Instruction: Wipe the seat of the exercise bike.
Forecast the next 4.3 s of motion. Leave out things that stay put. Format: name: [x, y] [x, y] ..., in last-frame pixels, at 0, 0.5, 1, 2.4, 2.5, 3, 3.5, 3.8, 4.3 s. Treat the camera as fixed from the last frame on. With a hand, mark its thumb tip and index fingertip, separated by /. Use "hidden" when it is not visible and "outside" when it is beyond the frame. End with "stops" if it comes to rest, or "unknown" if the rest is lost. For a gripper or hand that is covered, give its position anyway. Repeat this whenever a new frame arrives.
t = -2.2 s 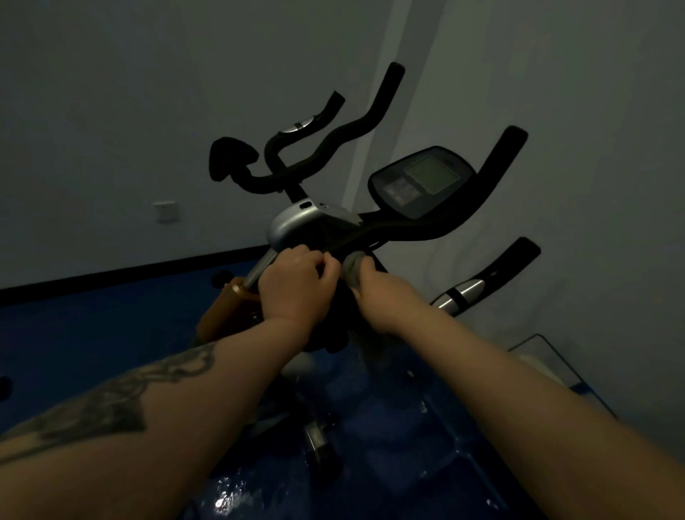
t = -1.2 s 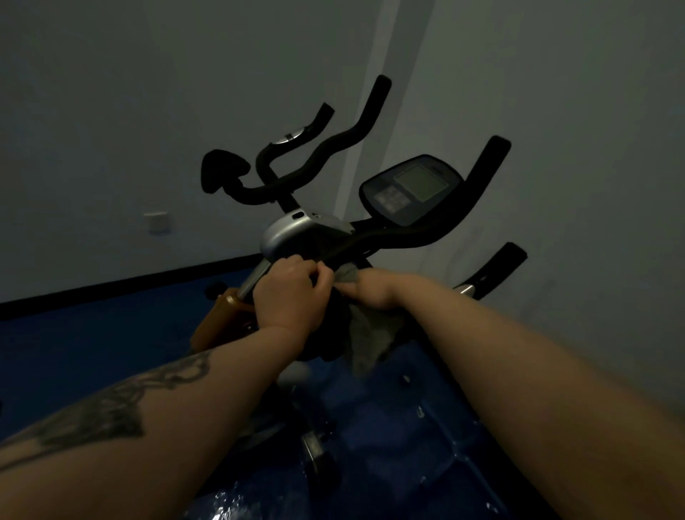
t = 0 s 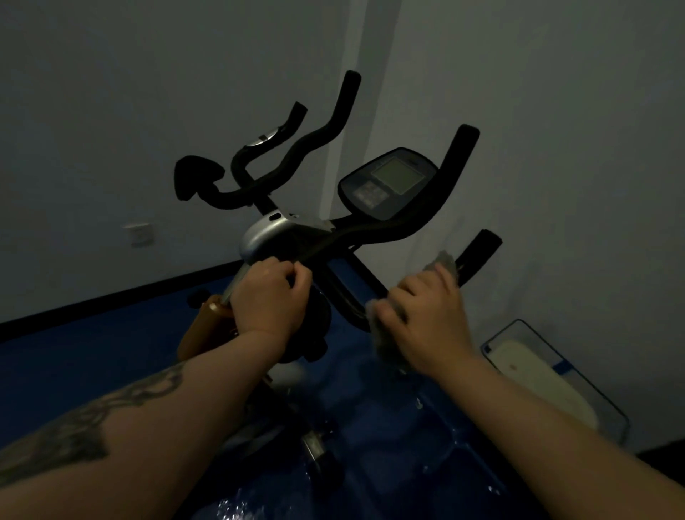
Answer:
grey cleaning cloth: [383, 325] [401, 317] [456, 275] [336, 317] [331, 297] [355, 305] [317, 262] [300, 242] [398, 189]
left hand: [298, 264]/[295, 293] [297, 264]/[292, 294] [299, 265]/[294, 295] [298, 263]/[295, 292] [297, 265]/[293, 293] [259, 259]/[268, 280] [264, 260]/[274, 265] [269, 265]/[280, 267] [318, 216]/[330, 217]
right hand: [381, 297]/[398, 308] [403, 291]/[422, 289] [462, 237]/[471, 243] [342, 286]/[359, 289] [334, 290]/[342, 280] [346, 265]/[343, 262] [299, 232]/[302, 229] [296, 241]/[300, 232] [417, 182]/[410, 169]

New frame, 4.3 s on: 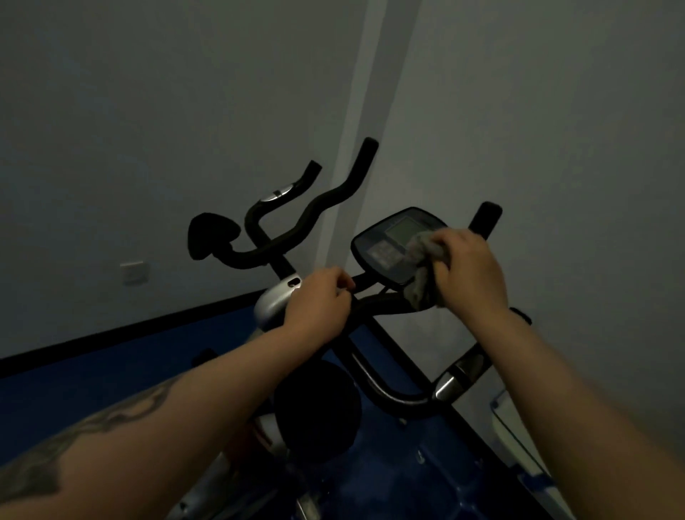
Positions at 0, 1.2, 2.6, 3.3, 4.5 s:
grey cleaning cloth: [422, 261] [491, 234] [459, 236] [470, 204] [455, 211]
left hand: [342, 287]/[353, 287] [413, 287]/[414, 274] [406, 283]/[393, 295] stops
right hand: [442, 255]/[435, 242] [511, 217]/[512, 222] [445, 272]/[454, 234] [470, 207]/[476, 206] [473, 197]/[466, 205]

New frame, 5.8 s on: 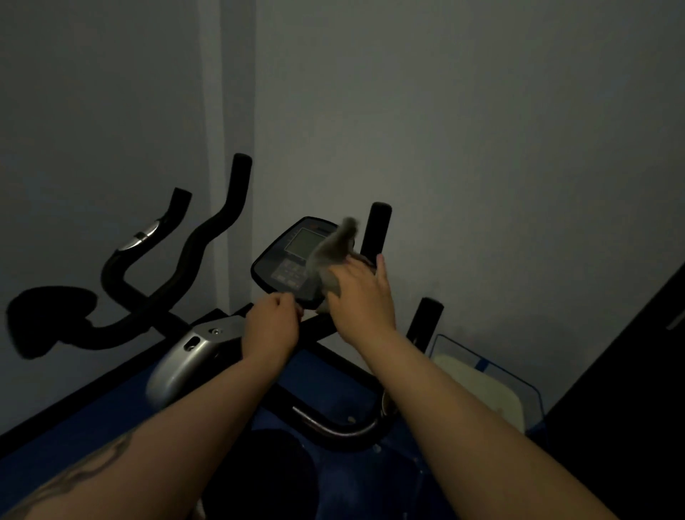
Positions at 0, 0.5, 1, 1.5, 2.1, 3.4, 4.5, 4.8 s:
grey cleaning cloth: [333, 257] [301, 315] [319, 292] [305, 320] [285, 363] [333, 438] [346, 454] [304, 435]
left hand: [289, 299]/[302, 317] [281, 331]/[288, 337] [271, 360]/[277, 332] [264, 353]/[264, 354] [247, 417]/[252, 405] [246, 418]/[251, 422] stops
right hand: [327, 282]/[323, 276] [305, 314]/[300, 320] [332, 289]/[315, 280] [302, 320]/[295, 320] [287, 423]/[267, 411] [311, 414]/[309, 405] [317, 425]/[299, 403] [301, 419]/[296, 393]

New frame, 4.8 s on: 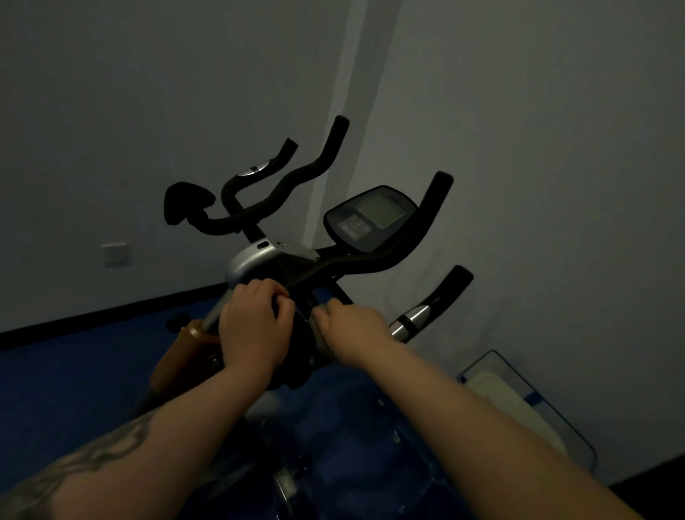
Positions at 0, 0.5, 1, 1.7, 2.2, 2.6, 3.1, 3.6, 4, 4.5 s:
grey cleaning cloth: [320, 338] [366, 332] [402, 308] [354, 356] [332, 333] [325, 322] [321, 316] [316, 311] [319, 318] [340, 325]
right hand: [321, 324]/[325, 308] [357, 330]/[378, 339] [414, 297]/[416, 305] [358, 342]/[356, 334] [332, 329]/[336, 320] [319, 323]/[330, 315] [316, 315]/[315, 309] [303, 308]/[327, 296] [303, 312]/[317, 314] [342, 338]/[351, 322]

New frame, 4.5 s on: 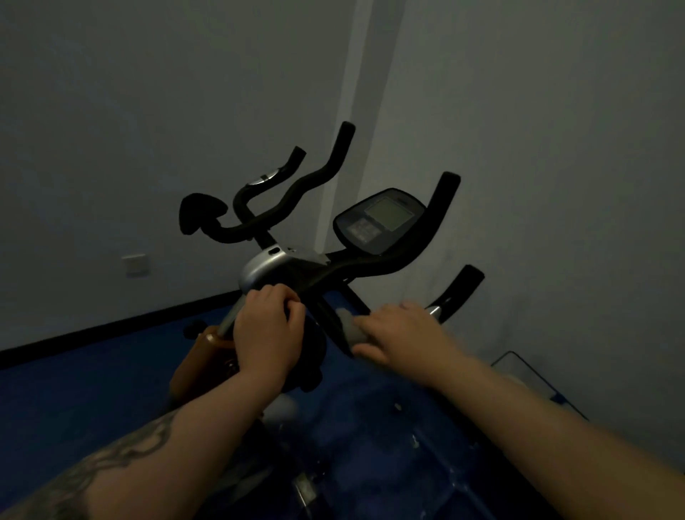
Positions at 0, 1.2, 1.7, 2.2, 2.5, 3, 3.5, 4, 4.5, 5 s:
grey cleaning cloth: [351, 327] [455, 262] [468, 258] [446, 278] [436, 262] [371, 320] [331, 303] [326, 303] [388, 343] [455, 258]
right hand: [353, 340]/[362, 324] [459, 262]/[473, 263] [474, 261]/[482, 263] [468, 243]/[463, 256] [442, 268]/[444, 271] [375, 347]/[382, 346] [317, 313]/[336, 293] [316, 317]/[331, 299] [383, 332]/[407, 325] [479, 283]/[483, 245]

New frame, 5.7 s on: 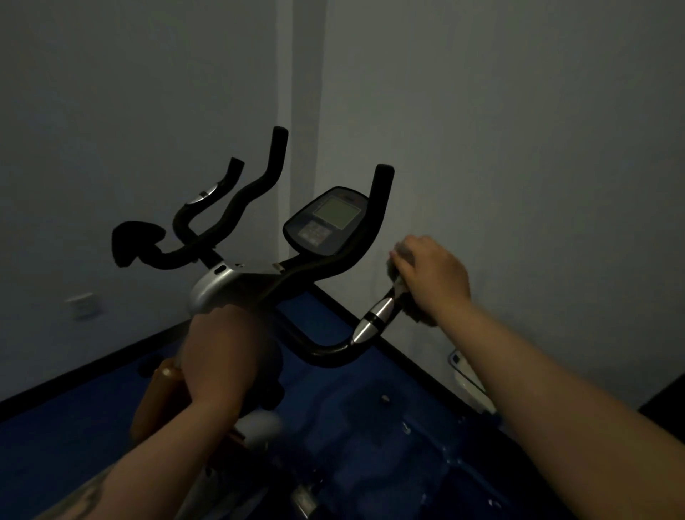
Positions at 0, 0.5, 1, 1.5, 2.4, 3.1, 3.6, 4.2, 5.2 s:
grey cleaning cloth: [401, 273] [390, 271] [322, 363] [297, 365] [311, 383] [308, 361] [356, 332] [399, 287] [412, 248]
left hand: [240, 320]/[250, 324] [241, 319]/[252, 324] [241, 321]/[252, 325] [240, 321]/[247, 320] [235, 323]/[248, 326] [235, 322]/[247, 328] [239, 325]/[252, 329] [275, 328]/[279, 335] [274, 328]/[278, 339]
right hand: [396, 249]/[403, 256] [381, 280]/[389, 275] [329, 371]/[300, 326] [275, 336]/[296, 319] [295, 355]/[302, 324] [319, 339]/[330, 340] [392, 308]/[402, 292] [369, 301]/[412, 291] [395, 264]/[435, 239]

